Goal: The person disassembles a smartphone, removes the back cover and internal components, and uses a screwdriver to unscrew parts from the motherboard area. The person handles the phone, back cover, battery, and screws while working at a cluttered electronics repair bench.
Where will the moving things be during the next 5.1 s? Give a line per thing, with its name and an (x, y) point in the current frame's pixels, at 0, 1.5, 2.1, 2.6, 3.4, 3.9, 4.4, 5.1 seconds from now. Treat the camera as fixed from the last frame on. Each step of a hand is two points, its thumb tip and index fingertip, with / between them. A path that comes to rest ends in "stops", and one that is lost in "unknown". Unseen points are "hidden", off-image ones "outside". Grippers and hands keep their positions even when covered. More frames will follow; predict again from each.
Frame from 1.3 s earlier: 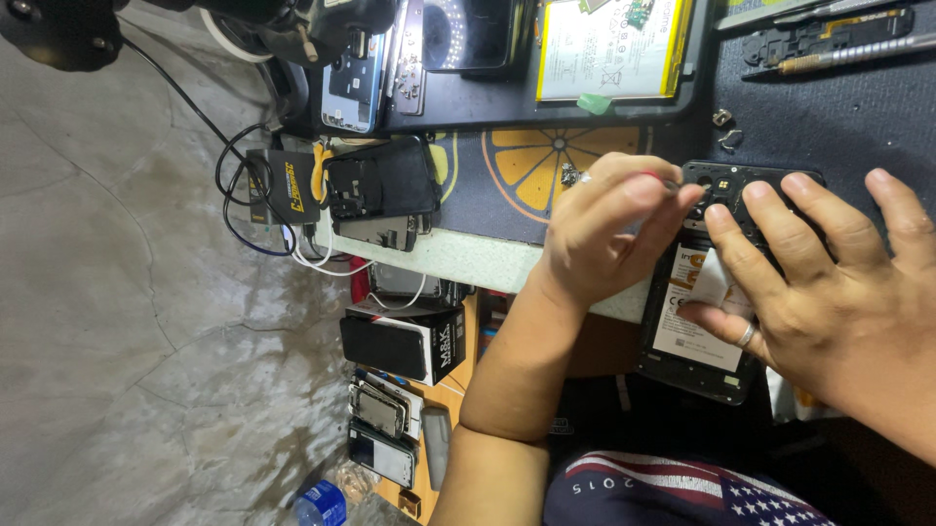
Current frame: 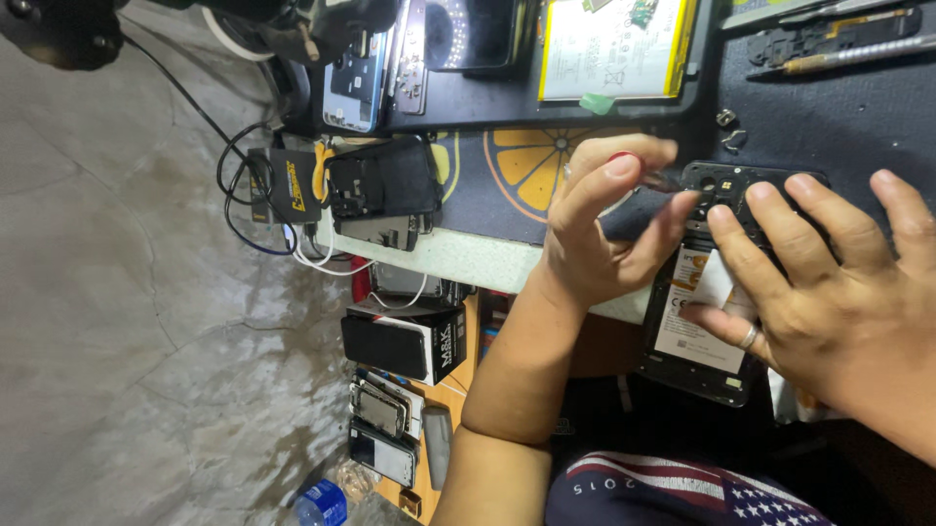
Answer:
black smartphone with exposed battery: (727, 282) (715, 269) (720, 262) (721, 260) (723, 287) (735, 286) (729, 282) (727, 266)
precision screwdriver with red cap: (655, 178) (636, 219) (632, 220) (642, 210) (589, 197) (538, 222) (545, 220) (615, 218)
left hand: (682, 193)/(624, 166) (663, 217)/(609, 206) (671, 213)/(608, 211) (703, 216)/(624, 209) (627, 202)/(544, 193) (581, 220)/(475, 226) (592, 221)/(484, 225) (649, 230)/(561, 216)
right hand: (698, 312)/(721, 215) (696, 292)/(734, 202) (697, 291)/(729, 213) (697, 291)/(726, 214) (682, 382)/(648, 309) (744, 385)/(689, 324) (737, 382)/(686, 320) (723, 368)/(680, 311)

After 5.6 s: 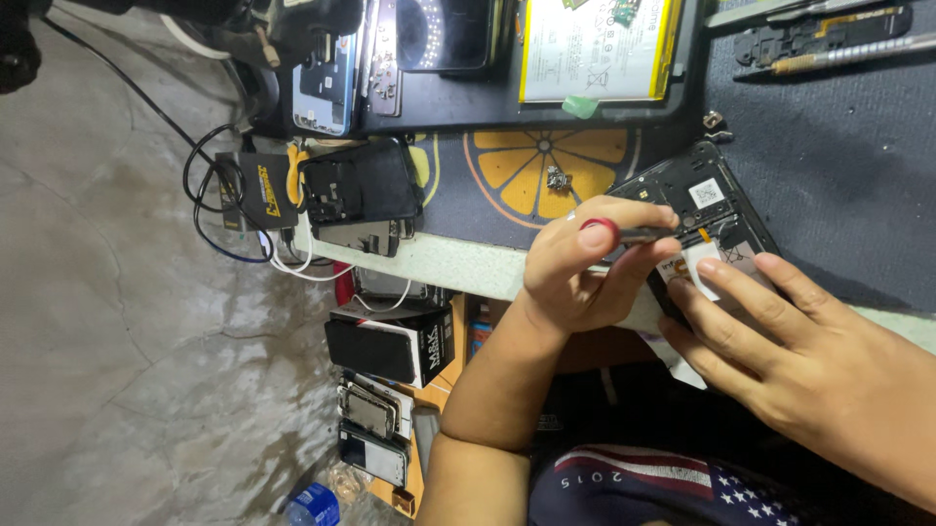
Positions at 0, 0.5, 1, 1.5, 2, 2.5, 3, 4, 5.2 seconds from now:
black smartphone with exposed battery: (717, 266) (720, 269) (715, 275) (718, 273) (725, 277) (727, 277) (724, 278) (727, 281) (730, 306)
precision screwdriver with red cap: (635, 235) (663, 247) (665, 245) (679, 237) (670, 242) (676, 244) (667, 244) (504, 204) (535, 154)
left hand: (671, 245)/(606, 221) (677, 250)/(655, 257) (714, 252)/(659, 253) (674, 249)/(657, 239) (663, 240)/(646, 246) (683, 250)/(655, 249) (676, 246)/(642, 251) (571, 205)/(550, 178) (617, 170)/(580, 121)
right hand: (737, 375)/(667, 317) (737, 384)/(666, 318) (721, 284)/(716, 236) (706, 255)/(701, 208) (750, 241)/(711, 207) (710, 265)/(716, 211) (716, 259)/(714, 205) (728, 252)/(723, 217) (741, 289)/(735, 261)

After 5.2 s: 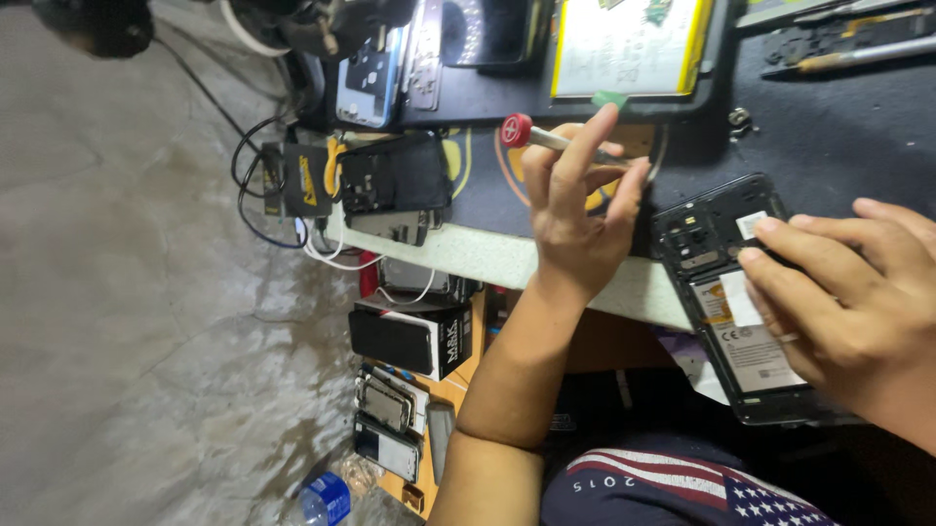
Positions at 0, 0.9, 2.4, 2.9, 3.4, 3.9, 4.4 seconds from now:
black smartphone with exposed battery: (746, 297) (746, 297) (752, 285) (752, 283) (752, 275) (751, 278) (741, 283)
precision screwdriver with red cap: (565, 145) (568, 150) (589, 236) (580, 255) (575, 258) (578, 260) (533, 260)
left hand: (641, 163)/(609, 113) (633, 170)/(601, 118) (634, 244)/(538, 214) (638, 268)/(514, 241) (629, 260)/(506, 254) (622, 254)/(529, 251) (577, 248)/(508, 267)
right hand: (757, 281)/(752, 253) (732, 288)/(744, 250) (732, 363)/(721, 267) (731, 363)/(722, 260) (737, 359)/(730, 255) (739, 359)/(728, 256) (712, 331)/(704, 262)

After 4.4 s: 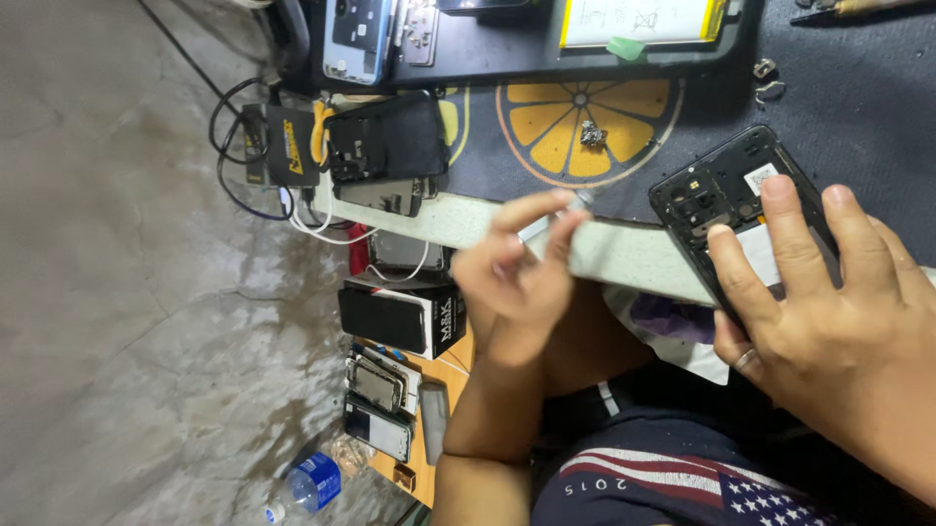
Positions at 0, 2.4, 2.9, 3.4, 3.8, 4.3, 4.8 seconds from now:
black smartphone with exposed battery: (760, 248) (795, 249) (799, 246) (782, 244) (765, 268) stops
precision screwdriver with red cap: (535, 228) hidden outside stops
thin metal pry tool: hidden hidden hidden hidden (570, 235) (634, 293) (669, 290)
right hand: (726, 301)/(721, 226) (727, 293)/(754, 214) (720, 284)/(744, 212) (718, 291)/(749, 203) (711, 290)/(750, 196) (709, 280)/(753, 185) (714, 283)/(753, 188)

